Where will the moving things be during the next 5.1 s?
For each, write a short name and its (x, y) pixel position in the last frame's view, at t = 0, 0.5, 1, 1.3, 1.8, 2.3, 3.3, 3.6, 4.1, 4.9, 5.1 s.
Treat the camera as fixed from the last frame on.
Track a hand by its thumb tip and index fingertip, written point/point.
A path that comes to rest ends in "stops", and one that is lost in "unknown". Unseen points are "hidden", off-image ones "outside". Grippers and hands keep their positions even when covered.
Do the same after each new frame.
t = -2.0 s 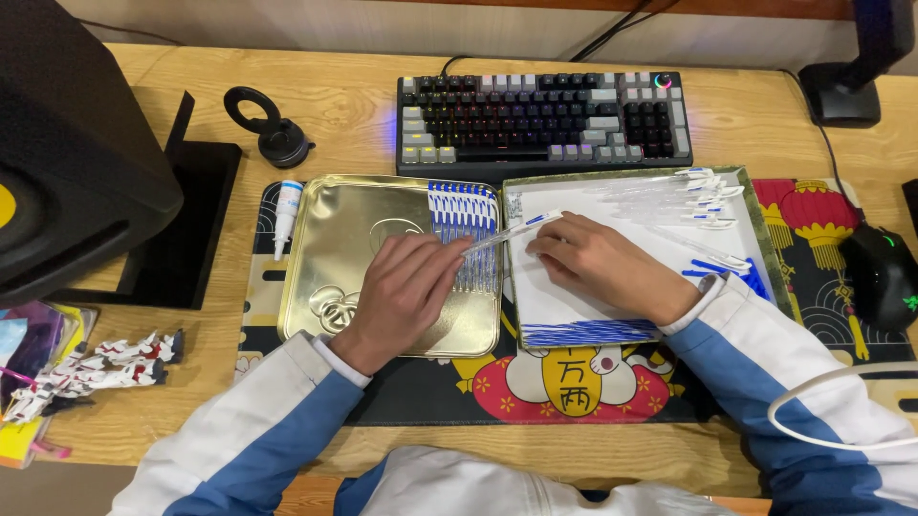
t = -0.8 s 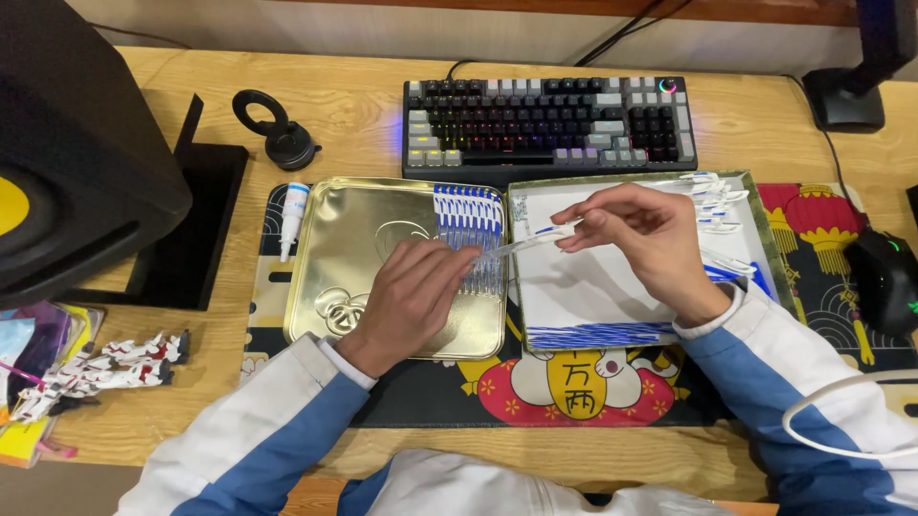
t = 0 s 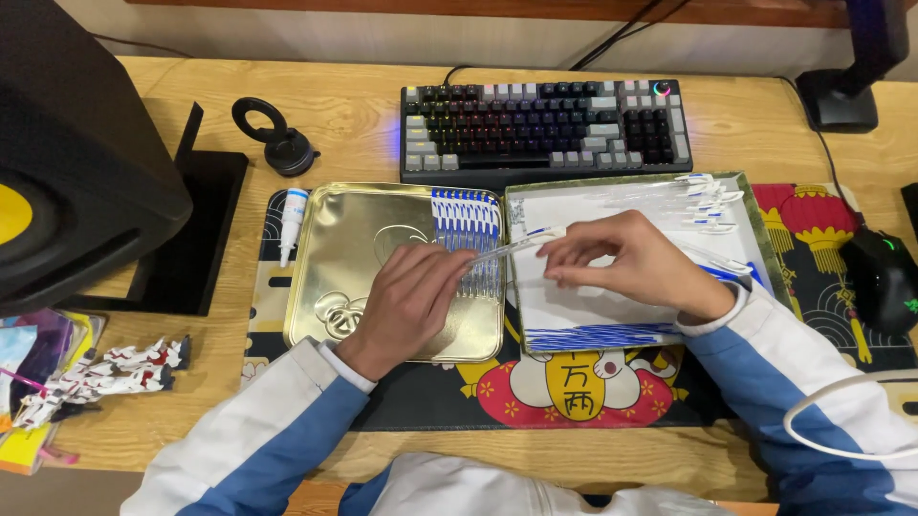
thin blue ink refill: hidden hidden hidden hidden hidden hidden (590, 328) (583, 312) (641, 233) (627, 191) (592, 206)
right hand: (551, 281)/(540, 260) (577, 335)/(566, 315) (576, 339)/(572, 327) (575, 339)/(576, 329) (574, 341)/(575, 330) (575, 340)/(577, 333) (577, 335)/(581, 332) (588, 320)/(560, 315) (655, 245)/(612, 228) (621, 202)/(599, 209) (603, 243)/(568, 208)

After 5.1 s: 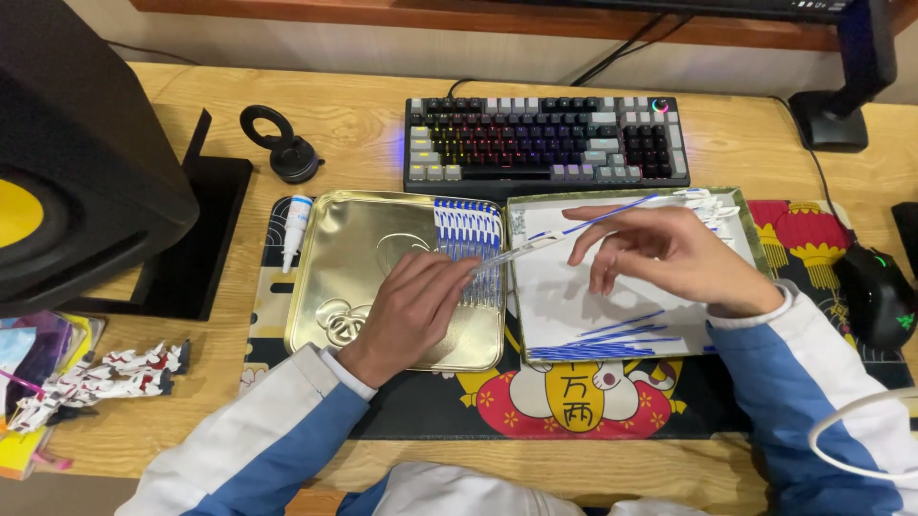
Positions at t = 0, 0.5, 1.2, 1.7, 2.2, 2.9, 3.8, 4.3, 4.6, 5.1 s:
clear pen barrel with white clip: (506, 255) (505, 258) (505, 254) (507, 254) (509, 254) (517, 258) (513, 265) stops
thin blue ink refill: (594, 221) (502, 259) (502, 255) (504, 256) (506, 255) (512, 259) (508, 266) stops
blue pen push-button plunger: hidden hidden hidden hidden (637, 249) (613, 224) (601, 244) (587, 258) (593, 264) (568, 265)
right hand: (604, 257)/(571, 222) (715, 322)/(702, 318) (721, 339)/(728, 344) (711, 322)/(699, 318) (613, 267)/(614, 264) (582, 234)/(582, 234) (571, 255)/(567, 250) (556, 272)/(543, 254) (559, 293)/(534, 263) (568, 266)/(532, 261)

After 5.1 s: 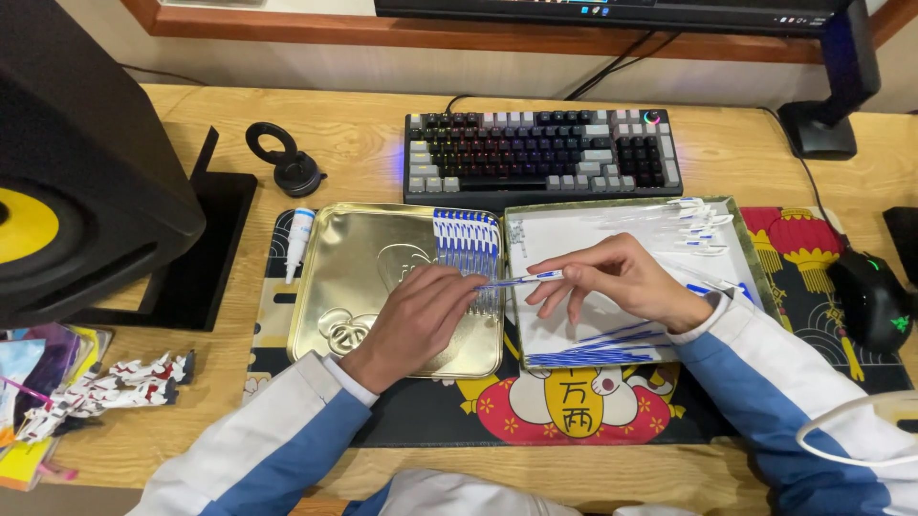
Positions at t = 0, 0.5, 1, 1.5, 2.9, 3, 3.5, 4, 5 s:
blue pen push-button plunger: (565, 274) (575, 282) (575, 286) (584, 280) (578, 266) (578, 266) (579, 271) (579, 292) (580, 286)
right hand: (565, 274)/(530, 270) (575, 275)/(529, 278) (557, 304)/(536, 290) (545, 295)/(532, 291) (550, 279)/(523, 275) (551, 279)/(522, 276) (553, 284)/(522, 280) (577, 284)/(523, 292) (543, 299)/(530, 295)

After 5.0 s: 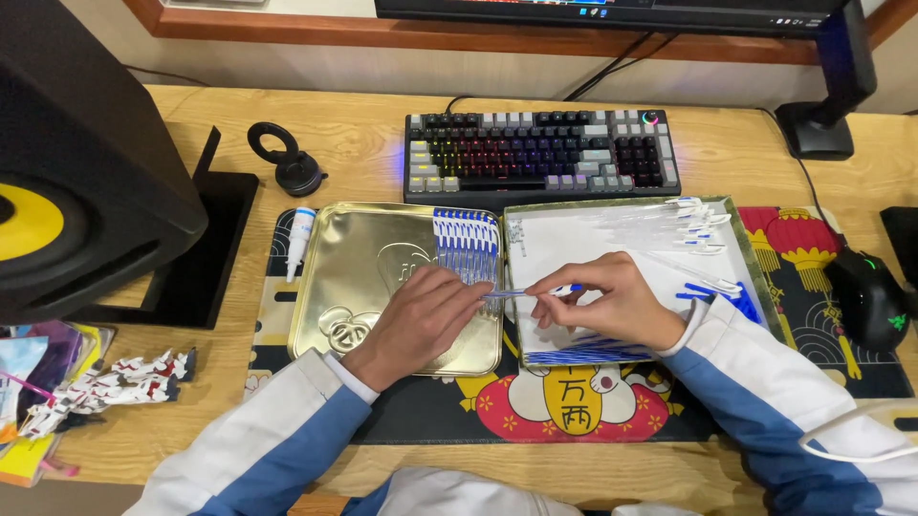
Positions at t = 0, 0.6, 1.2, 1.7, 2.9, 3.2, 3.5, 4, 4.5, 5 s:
clear pen barrel with white clip: (518, 292) (406, 228) (429, 257) stops
thin blue ink refill: (512, 294) (406, 232) hidden hidden hidden hidden hidden hidden hidden hidden
blue pen push-button plunger: (577, 288) (404, 173) (430, 211) stops
clear pen barrel with white clip: hidden hidden hidden hidden hidden (662, 234) (642, 237) (540, 301) (536, 320) (511, 289)
left hand: (480, 304)/(494, 287) (416, 260)/(405, 216) (434, 292)/(426, 254) (439, 285)/(428, 251) (440, 280)/(432, 242) (434, 274)/(432, 237) (430, 268)/(439, 237) (462, 296)/(489, 269) (484, 316)/(507, 299) (473, 302)/(487, 285)
right hand: (540, 301)/(527, 297) (559, 270)/(528, 233) (549, 275)/(516, 260) (567, 264)/(547, 260) (658, 255)/(664, 251) (680, 247)/(678, 228) (627, 253)/(620, 211) (542, 310)/(511, 287) (564, 291)/(517, 302) (585, 269)/(571, 267)

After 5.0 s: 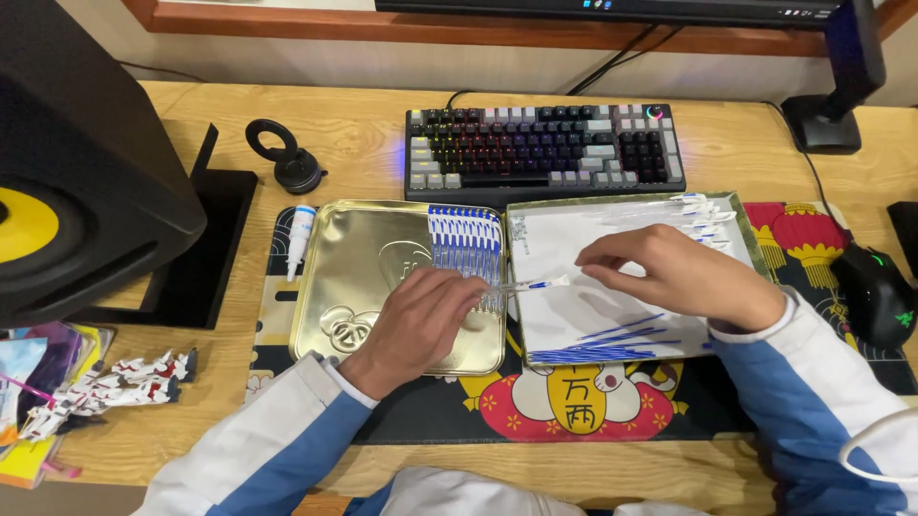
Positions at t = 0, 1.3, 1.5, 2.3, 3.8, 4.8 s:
right hand: (588, 267)/(574, 265) (582, 360)/(588, 348) (569, 360)/(574, 350) (547, 360)/(536, 361) (559, 281)/(549, 275) (578, 235)/(564, 228)

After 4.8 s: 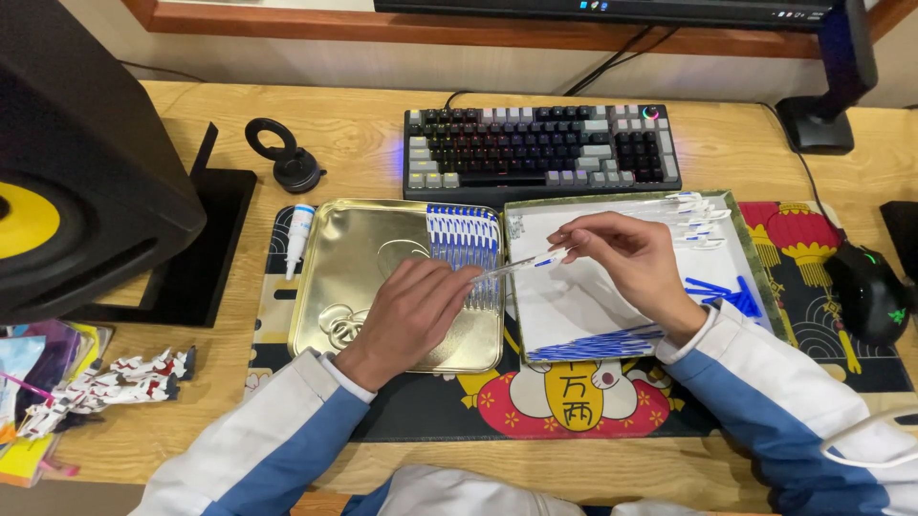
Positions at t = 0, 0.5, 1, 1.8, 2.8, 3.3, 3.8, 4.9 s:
right hand: (574, 233)/(560, 226) (576, 244)/(561, 244) (578, 244)/(564, 243) (577, 248)/(561, 240) (577, 248)/(561, 245) (575, 257)/(560, 253) (579, 253)/(565, 247) (573, 265)/(562, 259)

